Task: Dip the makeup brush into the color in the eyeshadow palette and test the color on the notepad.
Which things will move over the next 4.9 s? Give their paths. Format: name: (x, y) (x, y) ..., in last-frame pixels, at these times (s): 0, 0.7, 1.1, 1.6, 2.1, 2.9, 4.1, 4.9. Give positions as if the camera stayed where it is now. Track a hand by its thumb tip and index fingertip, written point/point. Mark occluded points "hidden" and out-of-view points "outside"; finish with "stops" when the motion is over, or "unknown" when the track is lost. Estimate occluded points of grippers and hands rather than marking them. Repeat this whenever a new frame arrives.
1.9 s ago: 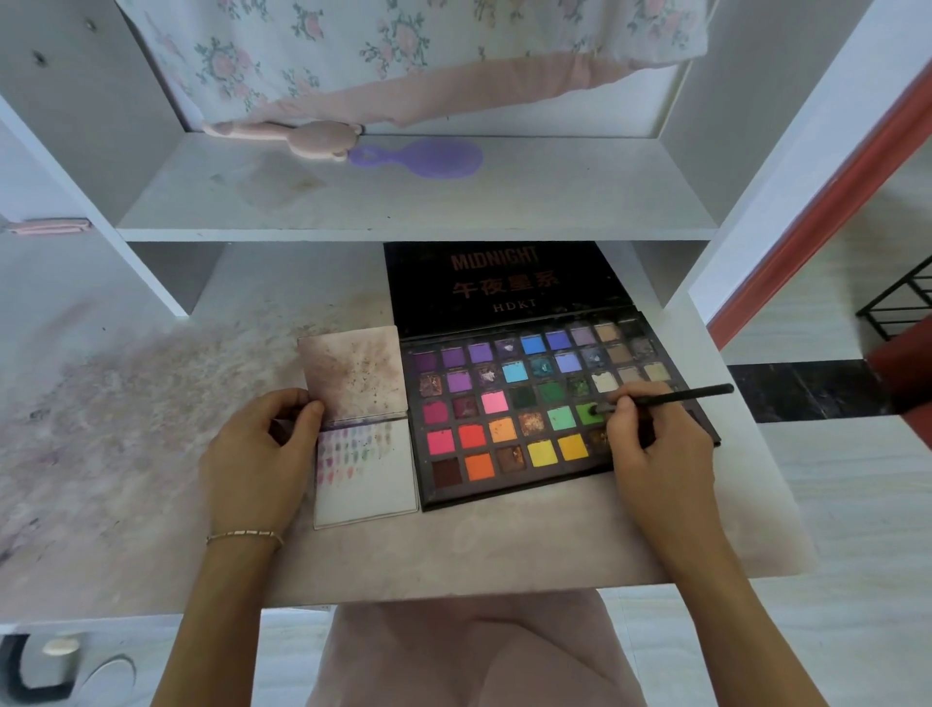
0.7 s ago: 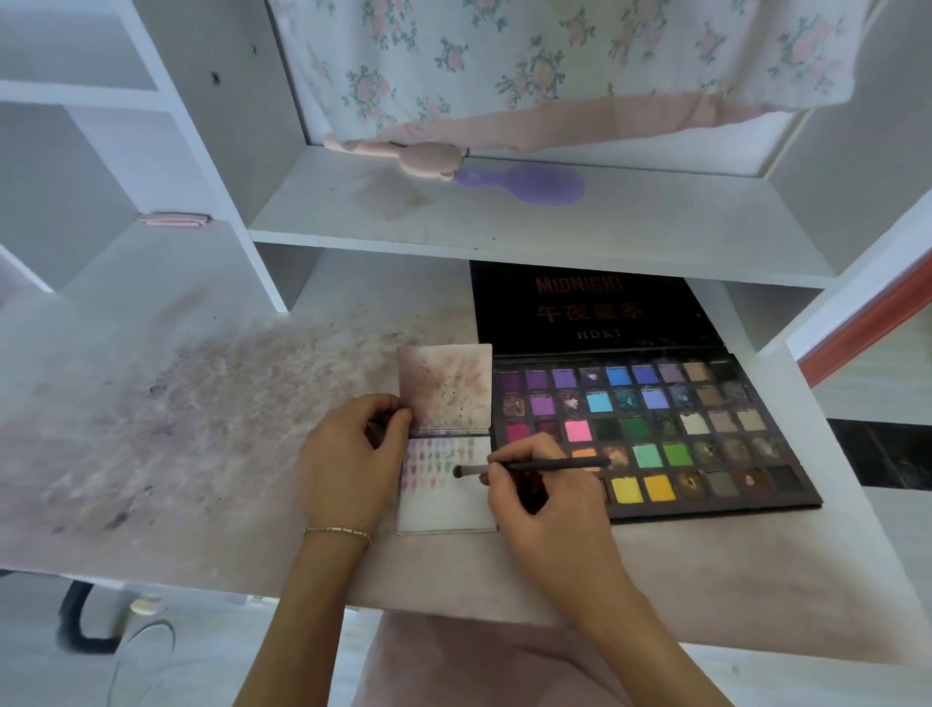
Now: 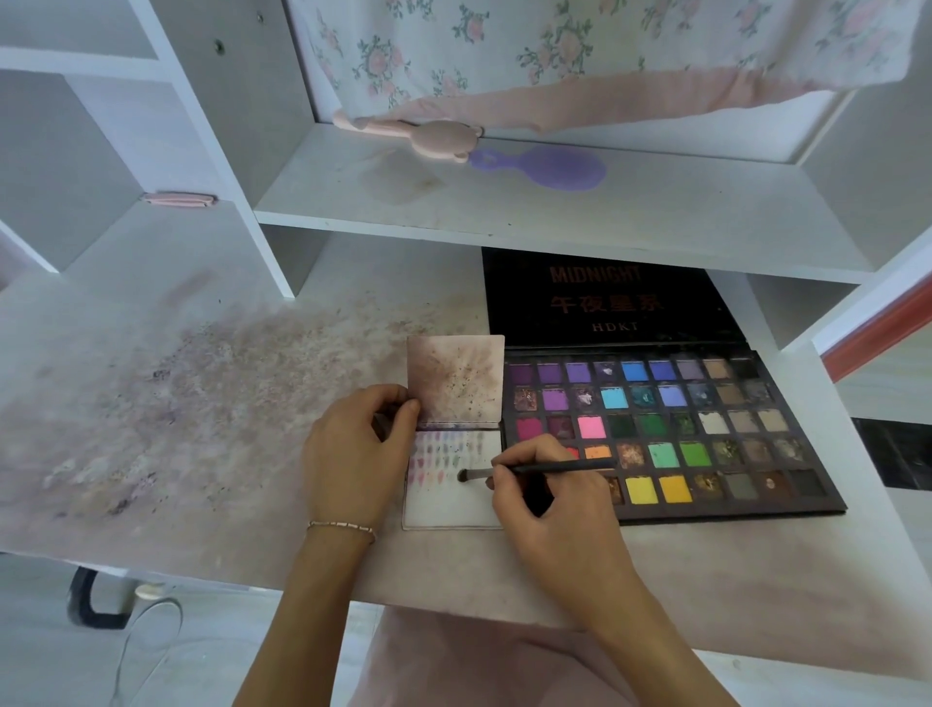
black makeup brush: (536, 468) (537, 470) (537, 472) (536, 473) (584, 471) (852, 470) (829, 472) (555, 473)
right hand: (487, 470)/(491, 476) (487, 473)/(488, 473) (487, 472)/(488, 472) (486, 473)/(488, 474) (533, 458)/(514, 440) (780, 450)/(770, 443) (744, 452)/(746, 449) (505, 471)/(501, 476)

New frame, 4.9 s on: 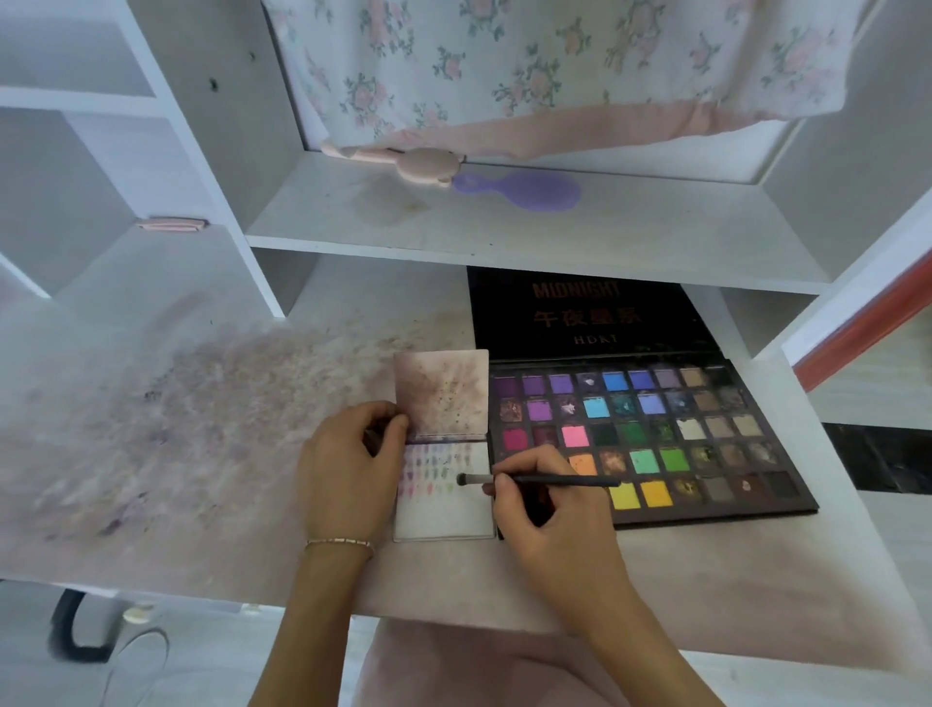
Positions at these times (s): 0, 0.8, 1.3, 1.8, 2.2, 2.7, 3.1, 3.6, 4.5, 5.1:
black makeup brush: (539, 480) (531, 479) (531, 477) (532, 477) (565, 474) (760, 479) (837, 480) (824, 475) (658, 484) (539, 484)
right hand: (491, 479)/(487, 484) (487, 480)/(487, 483) (485, 478)/(490, 484) (486, 479)/(487, 480) (514, 461)/(498, 451) (680, 453)/(684, 447) (766, 455)/(769, 448) (760, 454)/(763, 447) (588, 471)/(595, 475) (487, 482)/(490, 489)

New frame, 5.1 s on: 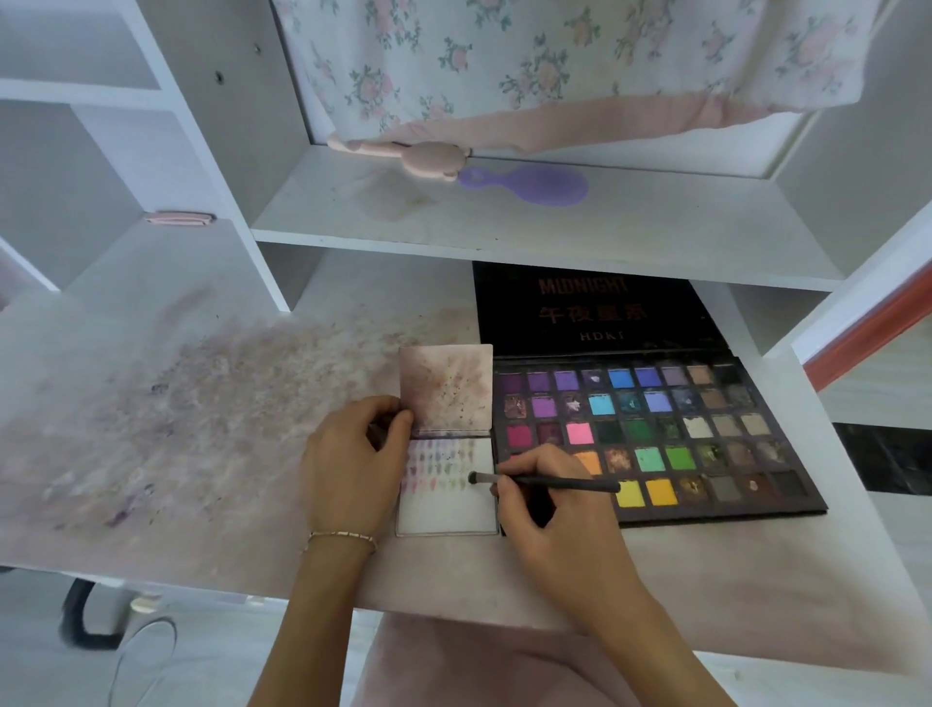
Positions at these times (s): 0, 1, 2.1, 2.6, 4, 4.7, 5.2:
black makeup brush: (543, 481) (540, 479) (760, 482) (867, 482) (591, 477) (554, 472) (552, 473)
right hand: (490, 478)/(494, 486) (491, 479)/(489, 478) (686, 453)/(690, 445) (807, 455)/(806, 449) (531, 469)/(530, 475) (503, 475)/(505, 481) (503, 475)/(501, 478)

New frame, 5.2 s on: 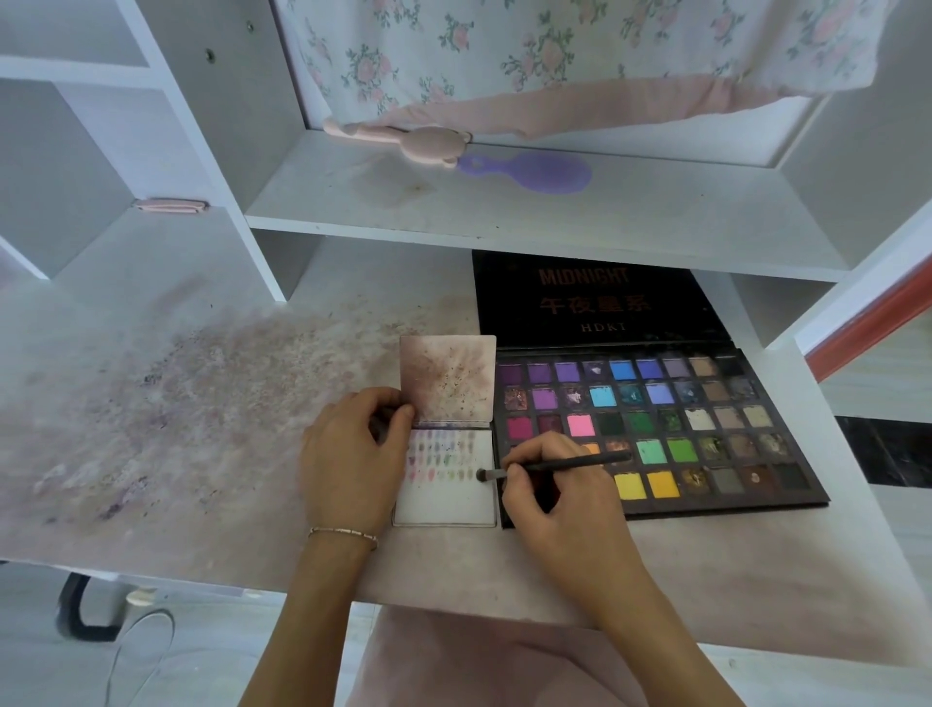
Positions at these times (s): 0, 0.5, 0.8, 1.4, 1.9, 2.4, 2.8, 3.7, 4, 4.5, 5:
black makeup brush: (553, 465) (567, 462) (647, 478) (648, 472) (622, 490) (615, 485) (607, 493) (490, 488) (479, 486) (467, 490) (467, 489)
small flip notepad with color swatches: (447, 429) (447, 429) (446, 430) (443, 430) (437, 433) (437, 433) (437, 434) (425, 430) stops
left hand: (406, 403)/(406, 400) (405, 404)/(405, 399) (406, 402)/(406, 400) (402, 399)/(403, 404) (394, 406)/(399, 415) (394, 409)/(398, 415) (392, 409)/(397, 417) (382, 454)/(380, 439) (390, 510)/(391, 462) stops
right hand: (503, 467)/(502, 470) (515, 451)/(506, 450) (579, 455)/(564, 447) (592, 464)/(575, 467) (556, 482)/(555, 482) (552, 478)/(546, 483) (547, 485)/(541, 490) (439, 490)/(425, 476) (426, 492)/(415, 493) (419, 499)/(408, 500) (419, 499)/(408, 504)

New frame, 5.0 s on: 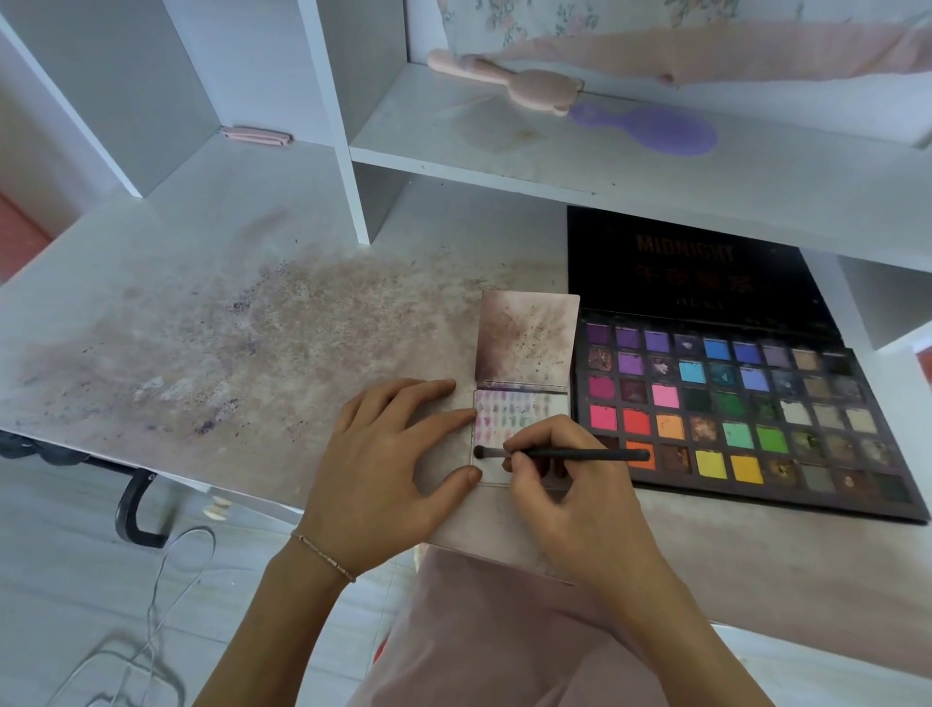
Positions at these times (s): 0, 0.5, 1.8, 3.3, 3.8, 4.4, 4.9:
black makeup brush: (562, 453) (679, 454) (756, 491) (573, 460) (572, 460) (572, 457) (619, 449)
left hand: (476, 466)/(472, 416) (479, 468)/(472, 417) (474, 435)/(461, 382) (468, 453)/(463, 391) stops
right hand: (509, 456)/(501, 459) (609, 437)/(598, 425) (675, 463)/(680, 474) (524, 459)/(518, 459) (522, 459)/(519, 459) (526, 457)/(517, 456) (556, 431)/(551, 422)

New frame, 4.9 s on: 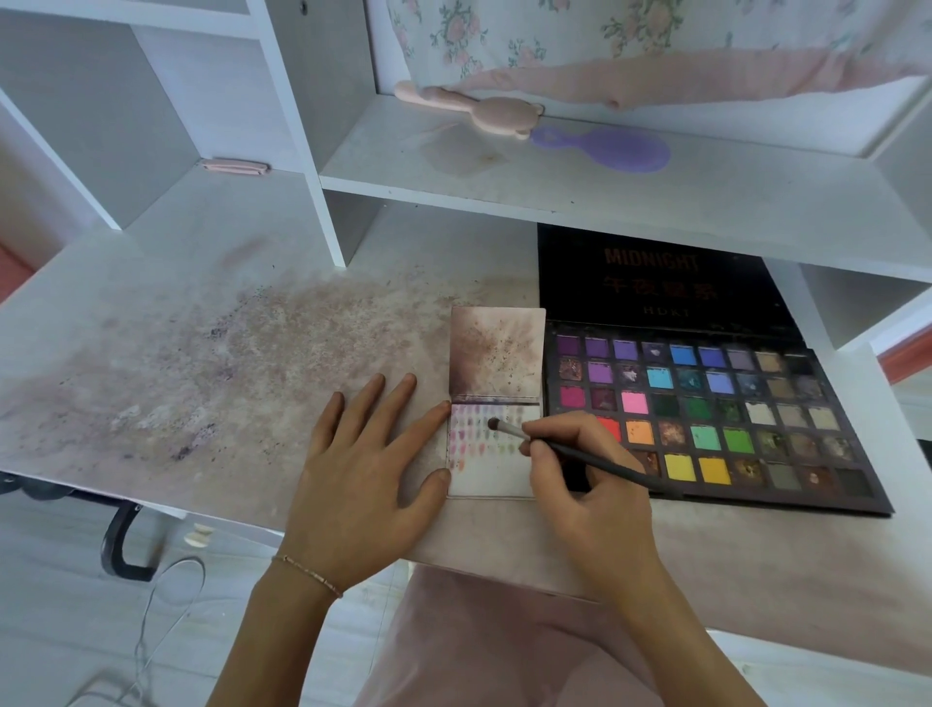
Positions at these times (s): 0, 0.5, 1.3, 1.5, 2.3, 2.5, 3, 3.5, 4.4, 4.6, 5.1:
black makeup brush: (582, 456) (781, 466) (753, 465) (751, 468) (550, 451) (547, 450) (543, 449) (544, 449) (653, 458) (755, 477) (814, 481)
small flip notepad with color swatches: (495, 402) (500, 400) (502, 397) (504, 395) (504, 394) (504, 394) (502, 395) (503, 395) (500, 396) (503, 396) (503, 382)
left hand: (445, 467)/(445, 407) (471, 481)/(449, 403) (471, 473)/(451, 393) (469, 474)/(452, 393) (462, 469)/(455, 401) (454, 461)/(452, 402) (450, 464)/(454, 401) (450, 464)/(454, 401) (469, 472)/(451, 409) (482, 472)/(450, 405) (507, 465)/(451, 388)
right hand: (523, 441)/(516, 433) (708, 451)/(696, 447) (675, 456)/(678, 467) (674, 461)/(674, 471) (506, 451)/(502, 454) (503, 449)/(500, 456) (503, 453)/(496, 451) (502, 451)/(498, 453) (589, 434)/(584, 426) (669, 444)/(674, 443) (722, 458)/(724, 458)

